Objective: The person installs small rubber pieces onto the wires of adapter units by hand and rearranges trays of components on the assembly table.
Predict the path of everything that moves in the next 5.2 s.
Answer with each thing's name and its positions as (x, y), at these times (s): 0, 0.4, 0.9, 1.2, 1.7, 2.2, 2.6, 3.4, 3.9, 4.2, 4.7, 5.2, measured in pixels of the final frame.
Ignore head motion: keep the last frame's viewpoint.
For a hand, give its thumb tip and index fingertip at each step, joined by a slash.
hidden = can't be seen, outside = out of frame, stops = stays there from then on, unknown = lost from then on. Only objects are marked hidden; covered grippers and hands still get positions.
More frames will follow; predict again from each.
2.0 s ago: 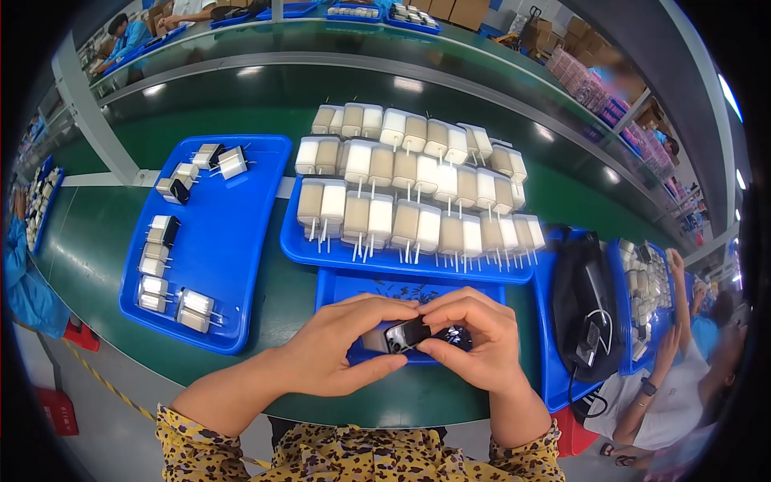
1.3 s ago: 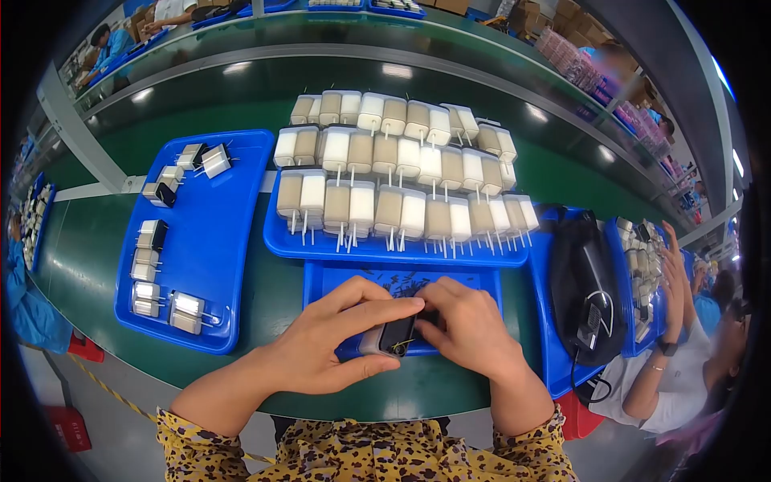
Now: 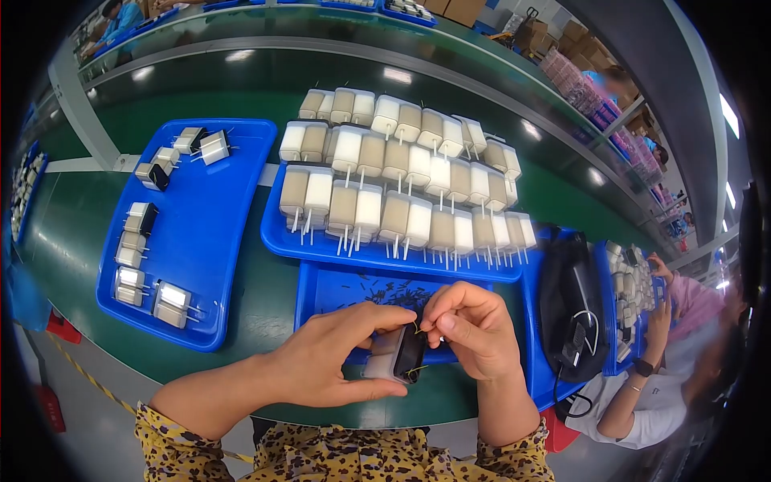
white adapter with black cap: (395, 354) (395, 353) (395, 353) (395, 353) (391, 347) (394, 354) (389, 335) (480, 147) stops
white adapter with black cap: (213, 147) (213, 147) (213, 147) (213, 147) (213, 147) (213, 147) (213, 147) (213, 147) (213, 147) (213, 147) (211, 174) (395, 301)
left hand: (401, 394)/(411, 313) (397, 393)/(409, 313) (397, 393)/(409, 313) (397, 394)/(407, 314) (396, 386)/(407, 310) (398, 384)/(415, 315) (387, 368)/(390, 279) (381, 363)/(388, 332) (204, 186)/(200, 148) (203, 187)/(198, 165) (217, 183)/(210, 155) (393, 340)/(395, 246)

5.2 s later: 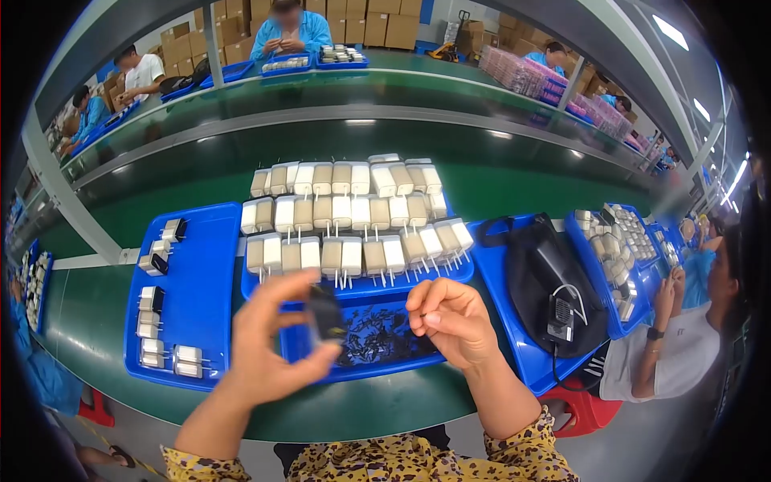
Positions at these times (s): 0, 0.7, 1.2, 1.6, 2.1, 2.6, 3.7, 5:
white adapter with black cap: (323, 316) (358, 354) (361, 369) (362, 365) (367, 360) (361, 358) (371, 368) (365, 372)
left hand: (329, 345)/(308, 276) (367, 380)/(364, 317) (371, 389)/(374, 334) (371, 391)/(366, 336) (375, 390)/(364, 328) (371, 385)/(361, 322) (381, 397)/(371, 331) (375, 396)/(371, 338)
right hand: (426, 314)/(429, 308) (396, 318)/(397, 306) (395, 330)/(399, 329) (383, 351)/(389, 351) (390, 346)/(390, 345) (393, 347)/(390, 346) (393, 332)/(393, 324) (388, 338)/(388, 323)

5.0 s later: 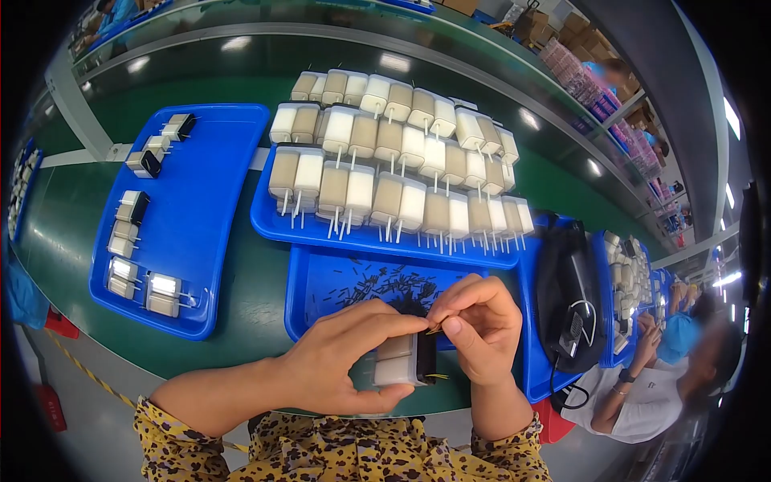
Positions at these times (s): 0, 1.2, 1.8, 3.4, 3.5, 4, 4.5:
right hand: (443, 323)/(450, 305) (444, 324)/(452, 299) (438, 321)/(444, 299) (442, 316)/(451, 293) (443, 315)/(452, 292) (439, 317)/(448, 292) (432, 317)/(432, 305)

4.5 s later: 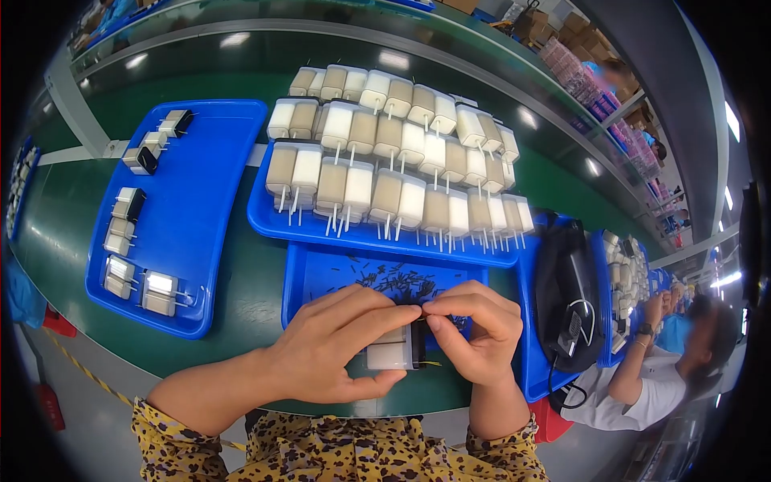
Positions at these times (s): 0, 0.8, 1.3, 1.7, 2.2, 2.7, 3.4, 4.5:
white adapter with black cap: (395, 346) (398, 327) (393, 324) (363, 330) (386, 332) (380, 331) (407, 344) (398, 322)
left hand: (398, 372)/(416, 309) (393, 353)/(403, 282) (385, 351)/(401, 295) (395, 348)/(353, 310) (390, 356)/(378, 310) (397, 362)/(424, 286) (404, 391)/(433, 302) (400, 362)/(415, 275)
right hand: (431, 316)/(431, 304) (442, 313)/(437, 288) (431, 318)/(434, 309) (419, 316)/(420, 309) (418, 314)/(422, 306) (434, 295)/(438, 289) (475, 289)/(470, 291) (422, 302)/(425, 287)

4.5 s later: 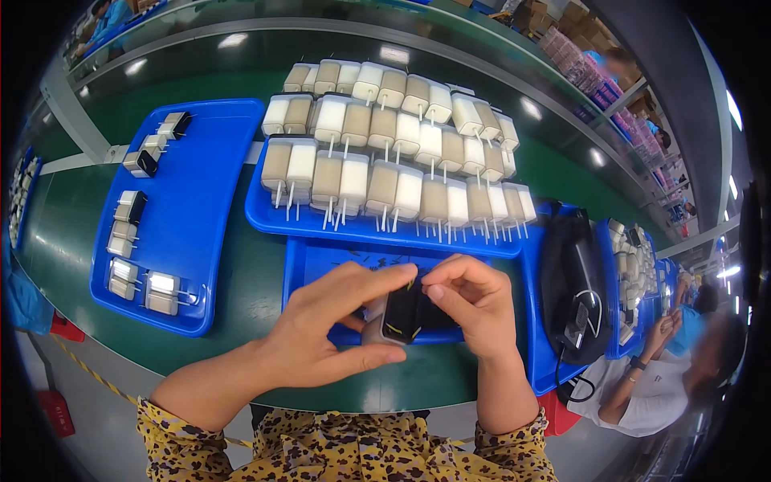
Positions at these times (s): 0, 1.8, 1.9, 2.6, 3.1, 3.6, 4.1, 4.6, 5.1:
white adapter with black cap: (395, 315) hidden hidden (400, 335) (399, 334) (400, 341) (397, 339) (388, 316) (396, 334)
right hand: (422, 294)/(425, 279) (438, 302)/(446, 285) (439, 301)/(447, 285) (427, 308)/(430, 286) (428, 305)/(430, 290) (430, 315)/(433, 309) (435, 325)/(431, 313) (419, 348)/(429, 284) (410, 370)/(431, 302)

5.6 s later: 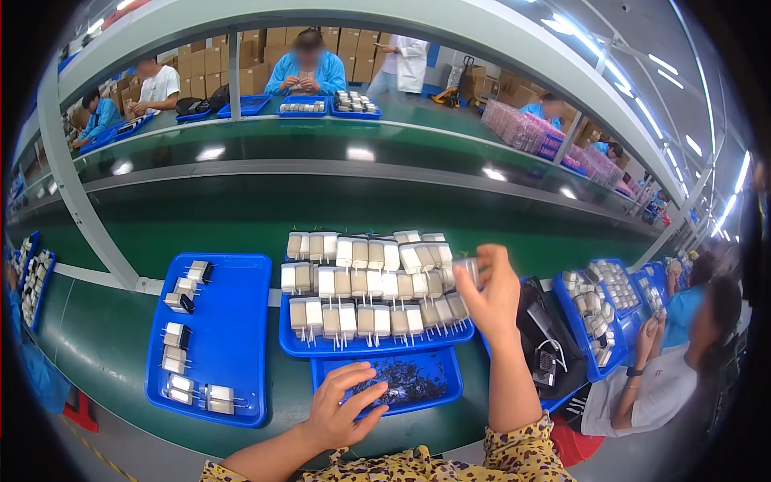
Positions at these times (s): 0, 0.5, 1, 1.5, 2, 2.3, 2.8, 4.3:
white adapter with black cap: (467, 272) (435, 254) (436, 256) (436, 256) (436, 256) (436, 256) (436, 256) hidden
blue tray stacked with adapters: (373, 298) (373, 298) (373, 298) (372, 295) (371, 269) (362, 211) (363, 203) (390, 219)
white adapter with black cap: (200, 271) (200, 271) (200, 271) (200, 271) (200, 271) (200, 271) (200, 271) (226, 341)
left hand: (386, 407)/(386, 387) (381, 400)/(384, 385) (360, 384)/(363, 369) (293, 348)/(291, 318) (286, 321)/(289, 285) (284, 251)/(291, 224) (299, 236)/(304, 216) (230, 366)/(229, 329)
right hand: (456, 271)/(480, 252) (427, 247)/(446, 243) (465, 260)/(465, 241) (468, 313)/(456, 303) (469, 292)/(461, 275) (455, 236)/(448, 225) (429, 224)/(422, 217) (308, 375)/(275, 370)

